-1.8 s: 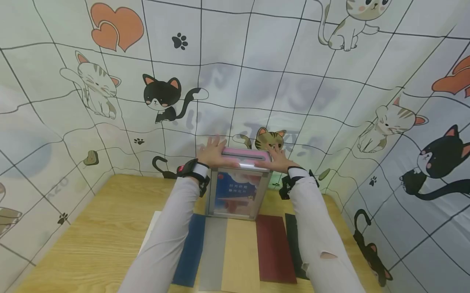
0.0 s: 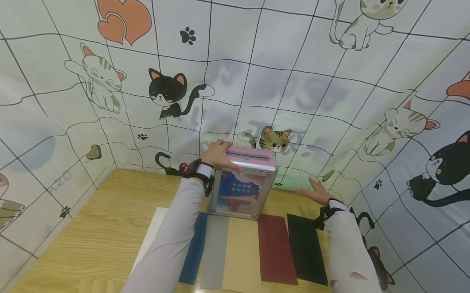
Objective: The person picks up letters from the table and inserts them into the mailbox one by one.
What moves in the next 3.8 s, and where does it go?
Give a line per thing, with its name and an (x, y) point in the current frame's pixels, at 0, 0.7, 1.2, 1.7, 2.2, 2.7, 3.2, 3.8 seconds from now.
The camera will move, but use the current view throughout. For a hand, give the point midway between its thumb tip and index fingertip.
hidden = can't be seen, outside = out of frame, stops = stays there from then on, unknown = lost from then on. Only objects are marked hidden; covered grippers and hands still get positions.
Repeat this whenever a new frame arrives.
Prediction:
right hand: (307, 184) (312, 197) (316, 205) (316, 214) (312, 224) (309, 232) (306, 236) (308, 237)

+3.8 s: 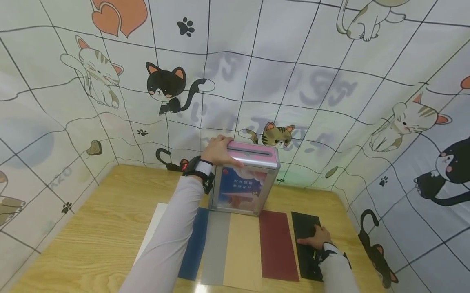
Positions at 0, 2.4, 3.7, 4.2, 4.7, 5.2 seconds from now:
black envelope: (308, 247) hidden (319, 210) (324, 192) (322, 177) (323, 159)

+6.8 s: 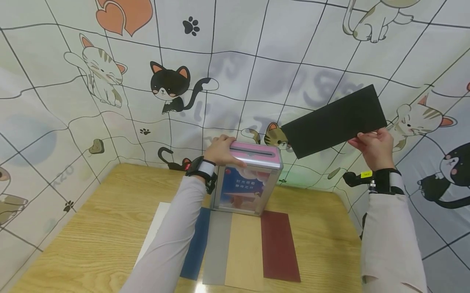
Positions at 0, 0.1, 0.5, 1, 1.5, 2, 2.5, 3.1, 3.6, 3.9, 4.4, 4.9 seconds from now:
black envelope: (333, 122) (333, 120) (331, 111) (319, 112) (305, 117) (303, 115) (301, 115) (303, 114) (299, 115) (298, 115) (293, 118) (287, 121)
right hand: (362, 128) (363, 125) (361, 115) (348, 115) (333, 119) (331, 117) (329, 114) (330, 113) (326, 114) (324, 115) (320, 118) (313, 119)

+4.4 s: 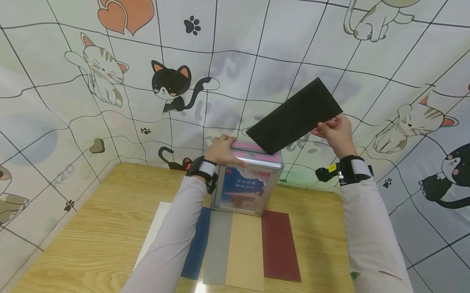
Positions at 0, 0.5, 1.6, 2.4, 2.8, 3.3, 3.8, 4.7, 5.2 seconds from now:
black envelope: (294, 118) (288, 120) (269, 130) (260, 140) hidden hidden hidden hidden hidden
right hand: (321, 118) (315, 119) (297, 122) (288, 129) (284, 126) (288, 135) (292, 139) (299, 157) (297, 171)

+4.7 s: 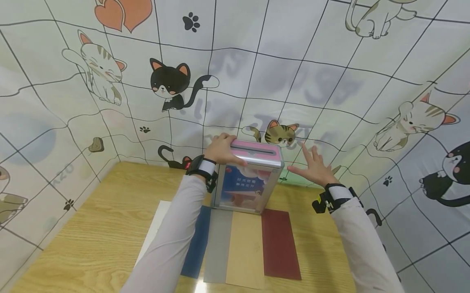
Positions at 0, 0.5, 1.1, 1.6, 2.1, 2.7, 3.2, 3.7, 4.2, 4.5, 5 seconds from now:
right hand: (299, 156) (297, 170) (294, 179) (292, 191) (289, 198) (284, 208) (280, 214) (277, 219) (275, 221) stops

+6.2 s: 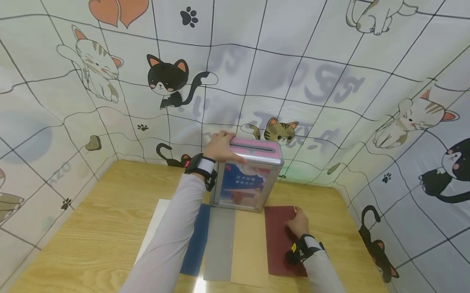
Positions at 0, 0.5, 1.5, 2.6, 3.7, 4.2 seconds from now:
dark red envelope: (285, 239) (285, 242) (288, 235) (287, 219) (294, 203) (296, 195)
right hand: (296, 216) (298, 217) (303, 210) (310, 198) (318, 187) (322, 181)

